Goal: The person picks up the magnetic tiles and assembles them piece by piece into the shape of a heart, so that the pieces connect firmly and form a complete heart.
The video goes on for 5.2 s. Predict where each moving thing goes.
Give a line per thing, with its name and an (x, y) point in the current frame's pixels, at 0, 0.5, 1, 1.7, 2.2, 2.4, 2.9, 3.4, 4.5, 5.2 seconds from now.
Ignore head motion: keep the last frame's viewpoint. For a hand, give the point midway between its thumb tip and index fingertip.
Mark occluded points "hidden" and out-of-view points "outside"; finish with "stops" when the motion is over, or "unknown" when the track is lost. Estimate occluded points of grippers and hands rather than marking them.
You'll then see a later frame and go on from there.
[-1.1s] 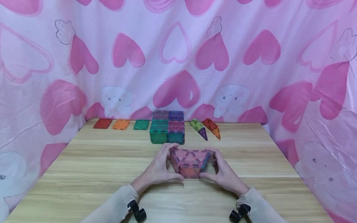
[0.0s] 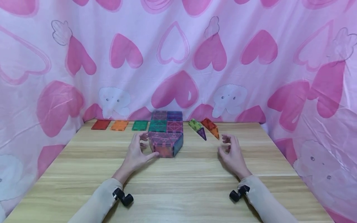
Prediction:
green square magnetic tile: (140, 126) (140, 126) (139, 129) (130, 144) (129, 153) (130, 154) (146, 172) (171, 182) (192, 163) (189, 163)
red-orange trapezoid magnetic tile piece: (211, 128) (211, 127) (211, 128) (230, 139) (220, 155) (213, 159) (203, 172) (205, 171) stops
left hand: (152, 143) (136, 129) (139, 133) (133, 145) (133, 151) (133, 151) (147, 170) (173, 181) (194, 164) (193, 164)
right hand: (221, 142) (216, 130) (216, 131) (240, 142) (230, 156) (223, 161) (212, 173) (215, 173) (213, 175) (218, 161)

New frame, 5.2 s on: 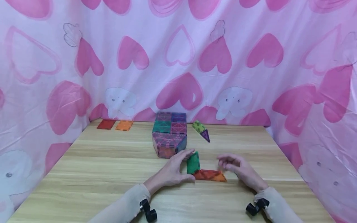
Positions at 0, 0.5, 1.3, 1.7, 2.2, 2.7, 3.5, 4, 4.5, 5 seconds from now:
green-purple trapezoid magnetic tile piece: (201, 129) (201, 129) (201, 130) (201, 133) (211, 150) (210, 159) (209, 162) (210, 159) stops
left hand: (196, 165) (195, 164) (195, 164) (195, 164) (195, 164) (195, 164) (195, 165) (196, 166) (190, 158) (140, 132)
right hand: (222, 163) (217, 142) (209, 141) (212, 141) (224, 154) (222, 163) (216, 167) (218, 164) (218, 162) (220, 159)

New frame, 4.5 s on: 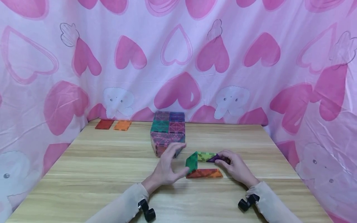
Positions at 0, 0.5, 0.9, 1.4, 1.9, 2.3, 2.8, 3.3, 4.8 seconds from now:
orange square magnetic tile: (122, 125) (122, 125) (124, 125) (126, 128) (126, 133) (126, 126) (157, 116) (204, 153) (208, 158)
green-purple trapezoid magnetic tile piece: (208, 157) (208, 157) (208, 157) (208, 156) (207, 156) (208, 156) (207, 156) (219, 157) hidden
left hand: (188, 157) (138, 132) (125, 130) (127, 133) (126, 133) (124, 125) (151, 118) (201, 151) (166, 114)

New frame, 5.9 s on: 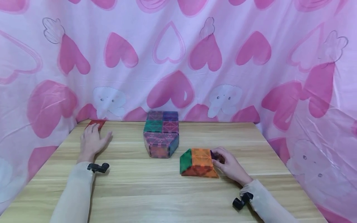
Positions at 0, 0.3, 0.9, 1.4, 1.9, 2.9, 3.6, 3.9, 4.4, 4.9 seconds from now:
red square magnetic tile: (97, 125) (98, 125) (111, 132) (112, 127) (137, 113) (205, 152) (216, 159) (218, 160) (216, 159) (216, 156)
left hand: (104, 128) (104, 130) (110, 136) (105, 126) (129, 115) (201, 147) (218, 155) (216, 157) (194, 160) (192, 161)

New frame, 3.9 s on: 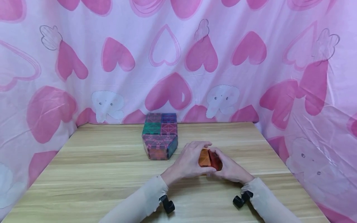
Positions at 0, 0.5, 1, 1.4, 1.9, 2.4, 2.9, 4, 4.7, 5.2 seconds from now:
pink trapezoid magnetic tile block: (160, 147) (160, 147) (160, 147) (160, 147) (160, 147) (160, 147) (160, 147) (163, 150) (174, 158) (185, 149)
multicolored square magnetic tile box: (160, 125) (160, 125) (160, 125) (160, 125) (160, 125) (160, 125) (160, 125) (166, 127) (171, 136) (168, 140)
green square magnetic tile: (184, 161) (184, 160) (185, 160) (186, 160) (187, 164) (187, 162) (192, 160) (196, 146) (198, 139) hidden
orange square magnetic tile: (204, 158) (199, 156) (201, 156) (202, 158) (204, 168) (204, 167) (209, 163) (207, 139) hidden hidden
green-purple trapezoid magnetic tile piece: hidden hidden hidden hidden (203, 155) (201, 153) (203, 150) (199, 131) (192, 128) (181, 121)
left hand: (214, 157) (192, 161) (191, 162) (192, 163) (194, 166) (179, 140) (145, 126) (151, 132) (151, 134) (157, 144)
right hand: (207, 164) (209, 161) (211, 159) (211, 155) (211, 157) (212, 157) (217, 149) (207, 140) (202, 137) (208, 132)

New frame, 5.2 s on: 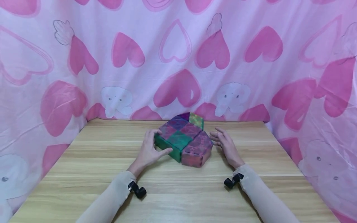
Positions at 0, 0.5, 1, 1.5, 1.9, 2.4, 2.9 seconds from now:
pink trapezoid magnetic tile block: (197, 149) (221, 144) (213, 134) (202, 130) (198, 127) stops
multicolored square magnetic tile box: (176, 138) (194, 148) (193, 149) (184, 148) stops
red square magnetic tile: hidden hidden (171, 147) (164, 152) (164, 152) (166, 155) (166, 155)
green-purple trapezoid magnetic tile piece: (190, 119) (189, 124) (179, 126) (169, 128) stops
left hand: (166, 141) (174, 159) (164, 140) (153, 128) (159, 133) (161, 136) (160, 136)
right hand: (217, 131) (233, 133) (220, 130) (215, 133) (214, 134) stops

